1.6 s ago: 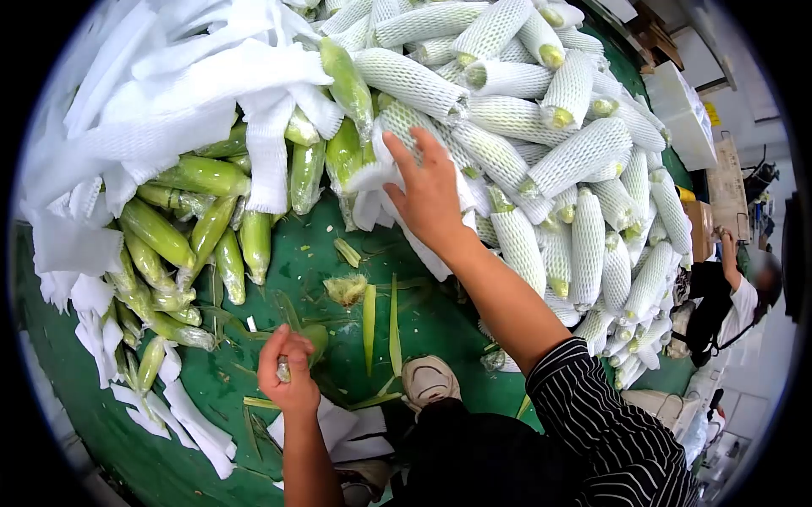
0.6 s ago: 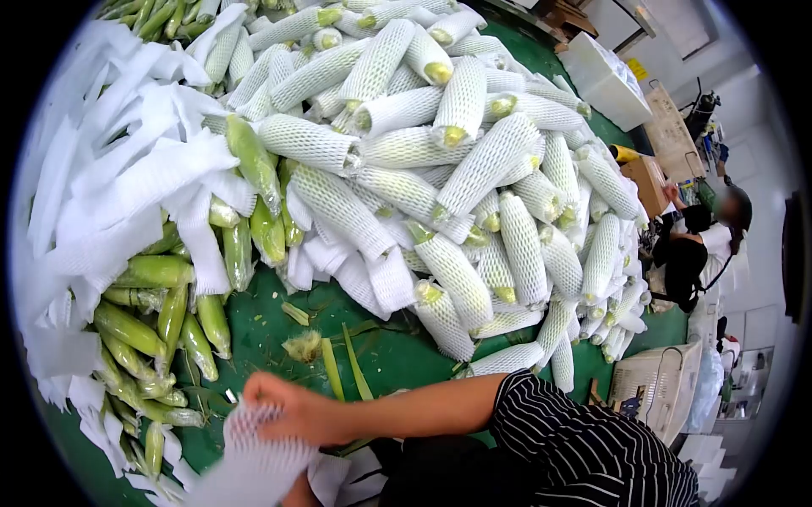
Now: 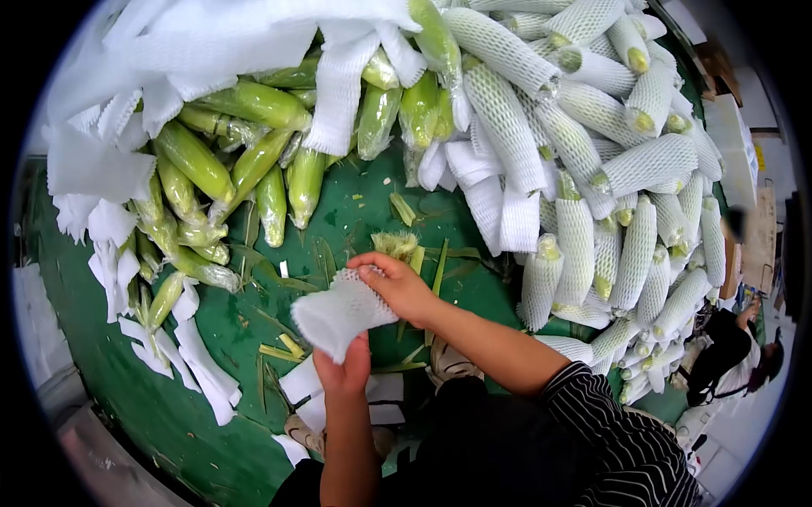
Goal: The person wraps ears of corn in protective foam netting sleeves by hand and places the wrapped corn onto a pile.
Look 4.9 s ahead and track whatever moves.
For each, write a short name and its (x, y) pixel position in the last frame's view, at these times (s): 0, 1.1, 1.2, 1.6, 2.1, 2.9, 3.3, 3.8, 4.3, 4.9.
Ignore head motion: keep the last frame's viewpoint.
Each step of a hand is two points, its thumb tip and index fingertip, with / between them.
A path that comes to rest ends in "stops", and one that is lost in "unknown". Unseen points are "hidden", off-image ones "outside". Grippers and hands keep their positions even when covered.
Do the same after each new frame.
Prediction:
white foam net sleeve: hidden (349, 363) (353, 359) (365, 276) (435, 371) (356, 327) (653, 36) hidden hidden hidden
plastic-wrapped ear of corn: (306, 184) (306, 184) (306, 184) (316, 163) (327, 232) (351, 336) (656, 39) hidden hidden hidden
plastic-wrapped ear of corn: (254, 104) (254, 104) (254, 104) (254, 104) (254, 104) (254, 104) (254, 104) (291, 205) (347, 307) (330, 295)
white foam net sleeve: hidden hidden hidden hidden hidden hidden (369, 387) (349, 393) (392, 344) (299, 384)
left hand: (316, 322)/(326, 297) (336, 335)/(330, 288) (345, 323)/(347, 295) (335, 168)/(297, 140) (389, 294)/(379, 274) (346, 314)/(344, 299) (309, 167)/(294, 166) (297, 185)/(259, 178) (381, 310)/(344, 266) (358, 283)/(338, 273)
right hand: (360, 272)/(349, 267) (342, 314)/(343, 292) (356, 319)/(356, 302) (415, 299)/(424, 287) (413, 310)/(386, 243) (376, 269)/(365, 273) (528, 138)/(484, 121) (362, 393)/(358, 388) (409, 291)/(401, 297) (367, 311)/(384, 289)

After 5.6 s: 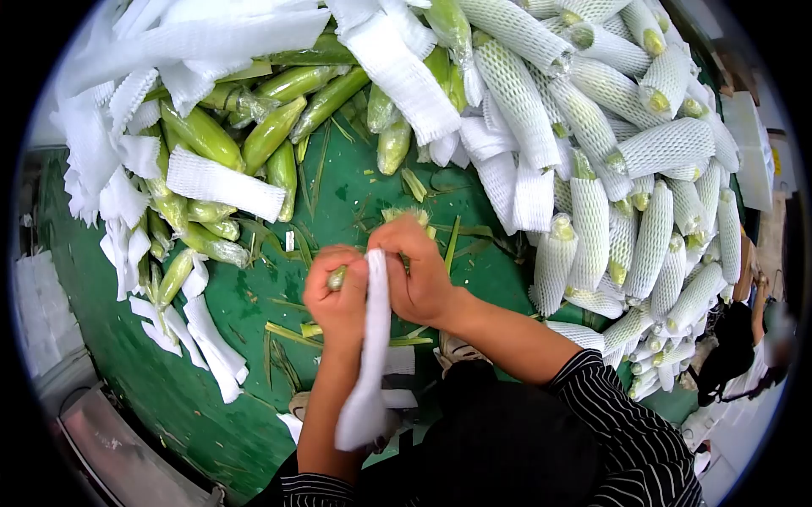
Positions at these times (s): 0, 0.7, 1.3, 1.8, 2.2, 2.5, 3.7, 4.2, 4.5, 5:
plastic-wrapped ear of corn: (340, 276) (333, 278) (346, 264) (366, 276) (355, 290) (359, 305) (353, 332) (346, 330) (378, 340) (447, 192)
white foam net sleeve: (368, 355) (388, 348) (392, 397) (450, 234) (399, 300) (383, 318) (361, 333) (351, 331) (381, 339) (426, 188)
left hand: (364, 262)/(355, 238) (342, 271)/(347, 272) (353, 270)/(326, 239) (374, 314)/(374, 276) (323, 295)/(350, 267) (320, 287)/(342, 278) (366, 333)/(358, 287) (360, 337)/(351, 286) (397, 356)/(380, 299) (285, 234)/(262, 224)
right hand: (367, 270)/(381, 249) (347, 332)/(371, 286) (429, 244)/(431, 209) (389, 231)/(368, 225) (385, 245)/(376, 243) (377, 254)/(367, 251) (383, 304)/(388, 281) (383, 294)/(374, 288) (418, 170)/(417, 168) (459, 235)/(430, 177)

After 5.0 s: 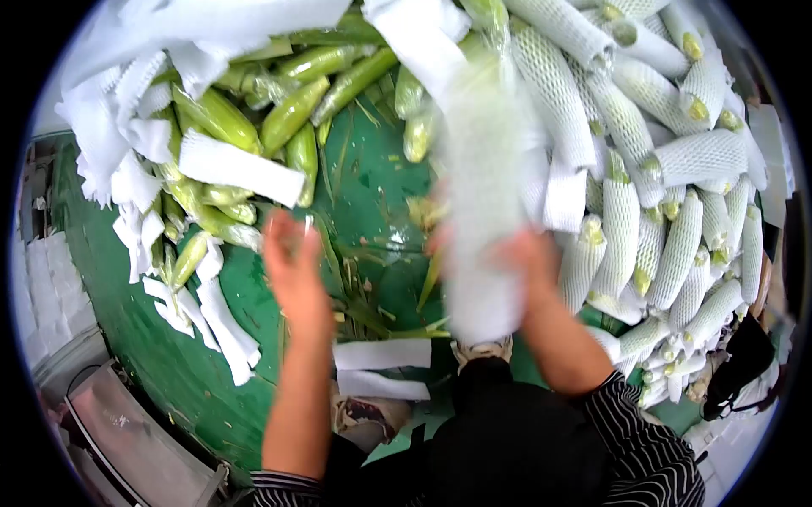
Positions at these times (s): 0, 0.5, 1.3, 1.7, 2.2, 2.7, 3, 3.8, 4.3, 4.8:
white foam net sleeve: (241, 169) (259, 256) (277, 394) (411, 297) (443, 225) (377, 290) (322, 260) (458, 177) (597, 224) hidden
white foam net sleeve: (383, 354) (379, 351) (340, 277) (410, 164) stops
white foam net sleeve: (383, 385) (361, 379) (316, 311) (306, 239) stops
plastic-wrapped ear of corn: hidden hidden hidden hidden (273, 98) (343, 169) (355, 188) (419, 183) (594, 226) hidden
white foam net sleeve: hidden hidden hidden hidden hidden (214, 28) (214, 28) (214, 28) (214, 28) (272, 106)
left hand: (303, 226)/(279, 212) (262, 274)/(253, 254) (285, 403)/(269, 393) (405, 317)/(390, 249) (317, 124)/(293, 95) (385, 181)/(361, 147) (387, 191)/(366, 153) (378, 163)/(413, 158) (358, 161)/(348, 138) (279, 143)/(267, 132)
right hand: (494, 241)/(463, 171) (401, 410)/(369, 398) (378, 311)/(351, 299) (398, 242)/(399, 190) (467, 283)/(475, 264) (409, 184)/(425, 175) (387, 208)/(409, 166) (482, 175)/(469, 162) (571, 134)/(552, 122) (322, 199)/(301, 165)

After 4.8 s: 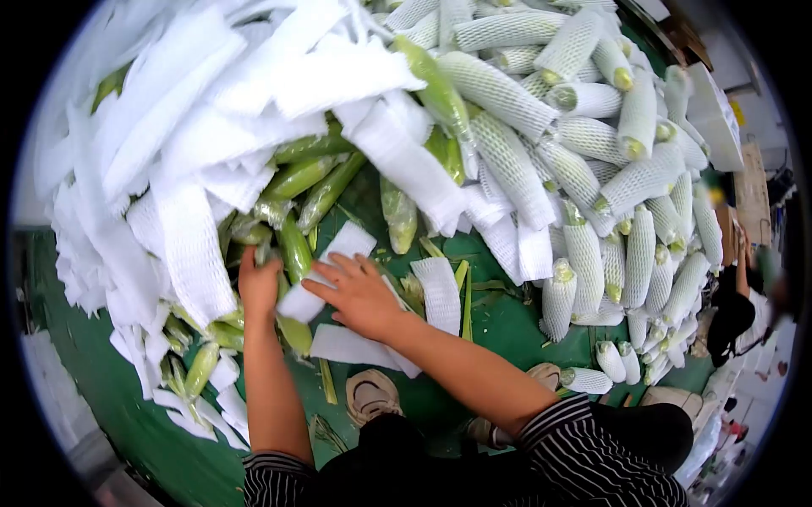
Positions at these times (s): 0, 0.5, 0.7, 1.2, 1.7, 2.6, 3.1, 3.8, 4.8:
white foam net sleeve: (438, 294) (438, 294) (438, 294) (438, 294) (438, 294) (438, 294) (448, 287) (452, 366) (463, 295)
white foam net sleeve: (326, 271) (366, 377) (378, 414) (413, 433) (447, 345) (661, 105) (515, 375) stops
plastic-wrapped ear of corn: (260, 247) (355, 313) (353, 331) (386, 327) (374, 347) (662, 105) (515, 375) stops
plastic-wrapped ear of corn: (311, 146) (311, 146) (311, 146) (311, 146) (311, 146) (311, 146) (339, 289) (369, 313) (407, 288)
left hand: (277, 257)/(260, 244) (402, 295)/(386, 260) (406, 313)/(393, 292) (412, 328)/(406, 304) (357, 331)/(376, 296) (390, 196)/(421, 183) (320, 301)/(287, 244) (404, 309)/(398, 296) (391, 310)/(396, 272)
right hand: (337, 307)/(314, 283) (416, 310)/(397, 259) (441, 310)/(404, 275) (486, 327)/(480, 292) (416, 294)/(405, 277) (425, 301)/(445, 257) (433, 322)/(441, 300) (471, 286)/(436, 295) (432, 266)/(418, 250)

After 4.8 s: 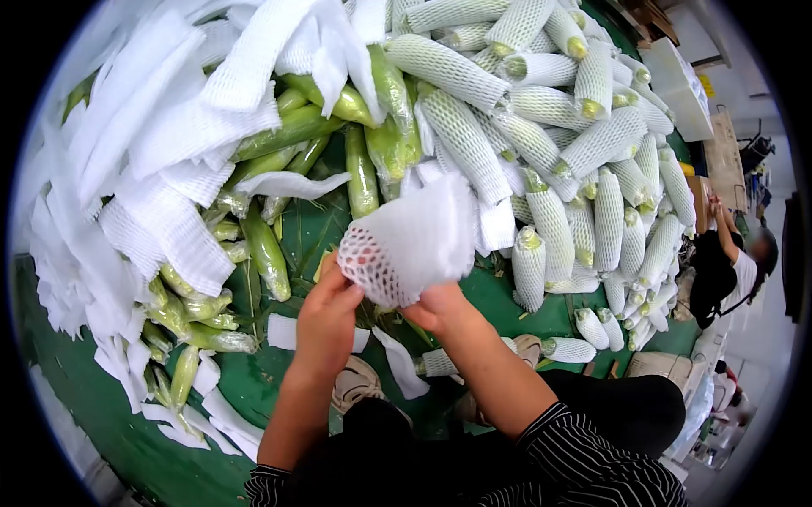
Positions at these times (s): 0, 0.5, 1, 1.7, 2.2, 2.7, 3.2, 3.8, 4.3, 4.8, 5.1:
white foam net sleeve: (409, 241) (372, 281) (628, 24) hidden hidden hidden hidden hidden hidden hidden hidden
plastic-wrapped ear of corn: (370, 264) (370, 291) (630, 36) hidden hidden hidden hidden hidden hidden hidden hidden
bunch of white foam sleeves: (482, 215) (482, 215) (482, 215) (432, 178) (434, 221) (420, 315) (411, 321) (397, 313) (407, 304) (447, 343) (447, 343)
plastic-wrapped ear of corn: hidden hidden hidden hidden hidden hidden hidden hidden hidden (308, 292) (378, 307)
white foam net sleeve: hidden hidden hidden hidden hidden hidden hidden hidden (417, 111) (345, 298) (482, 211)
ear of corn in foam netting: (463, 146) (463, 146) (463, 146) (476, 117) (481, 126) (481, 126) (454, 138) (458, 114) (453, 117) (426, 107) (426, 107)
ear of corn in foam netting: (448, 72) (448, 72) (448, 72) (448, 72) (448, 72) (448, 72) (448, 72) (469, 56) (466, 67) (506, 182) (506, 182)
left hand: (353, 283)/(356, 245) (338, 272)/(342, 267) (363, 246)/(354, 238) (380, 288)/(376, 283) (367, 279)/(360, 269) (381, 286)/(373, 255) (421, 332)/(426, 308) (415, 328)/(420, 306) (415, 329)/(418, 306) (314, 276)/(315, 272) (348, 295)/(348, 281)
right hand: (391, 236)/(376, 222) (374, 253)/(368, 253) (443, 202)/(451, 163) (444, 154)/(430, 136) (425, 204)/(407, 185) (377, 339)/(362, 321) (419, 123)/(425, 128) (415, 89)/(432, 92) (397, 145)/(418, 119) (354, 329)/(337, 312) (454, 233)/(481, 193)

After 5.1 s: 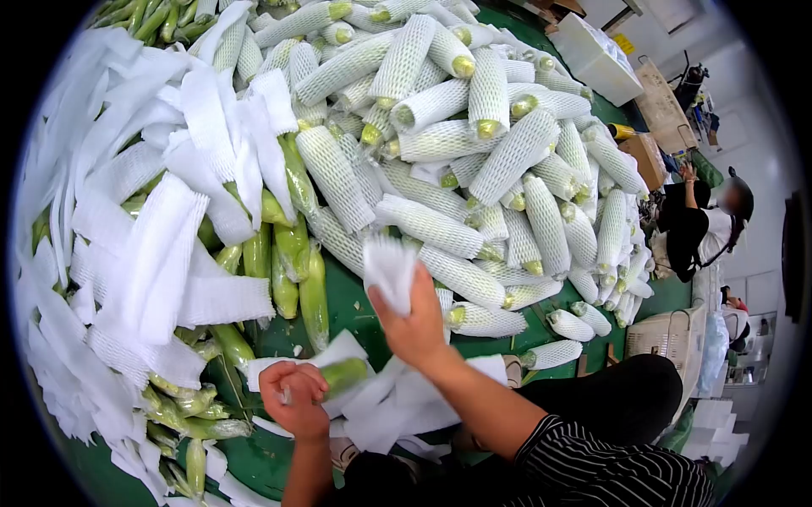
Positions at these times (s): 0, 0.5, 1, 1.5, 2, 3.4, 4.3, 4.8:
plastic-wrapped ear of corn: (324, 380) (313, 361) (323, 368) (342, 354) (358, 341) hidden hidden hidden
white foam net sleeve: (391, 273) (366, 399) (350, 402) (463, 369) (357, 343) hidden hidden hidden
white foam net sleeve: hidden hidden hidden hidden hidden (416, 170) (450, 163) (423, 249)
left hand: (293, 376)/(293, 363) (334, 344)/(326, 333) (346, 348)/(341, 338) (349, 345)/(348, 331) (312, 358)/(327, 335) (373, 381)/(369, 374) (352, 376)/(350, 372) (367, 375)/(364, 371)
right hand: (372, 299)/(384, 257) (360, 352)/(336, 329) (350, 378)/(353, 325) (386, 335)/(379, 306) (362, 318)/(356, 311) (427, 176)/(416, 165) (455, 174)/(453, 168) (396, 191)/(402, 184)

